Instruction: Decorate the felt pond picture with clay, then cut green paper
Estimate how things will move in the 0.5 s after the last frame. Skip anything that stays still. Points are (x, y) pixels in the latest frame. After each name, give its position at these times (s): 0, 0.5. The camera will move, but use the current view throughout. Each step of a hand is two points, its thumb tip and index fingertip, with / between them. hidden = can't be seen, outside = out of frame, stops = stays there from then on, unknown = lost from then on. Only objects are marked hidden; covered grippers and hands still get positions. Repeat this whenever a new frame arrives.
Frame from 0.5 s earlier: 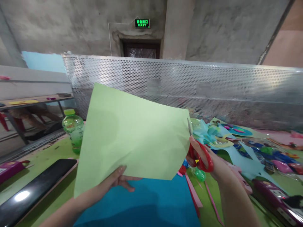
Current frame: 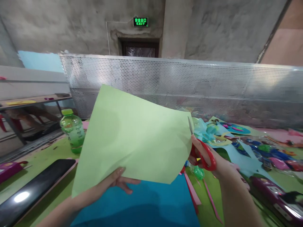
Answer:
right hand: (188, 137)/(195, 158) (192, 140)/(201, 161)

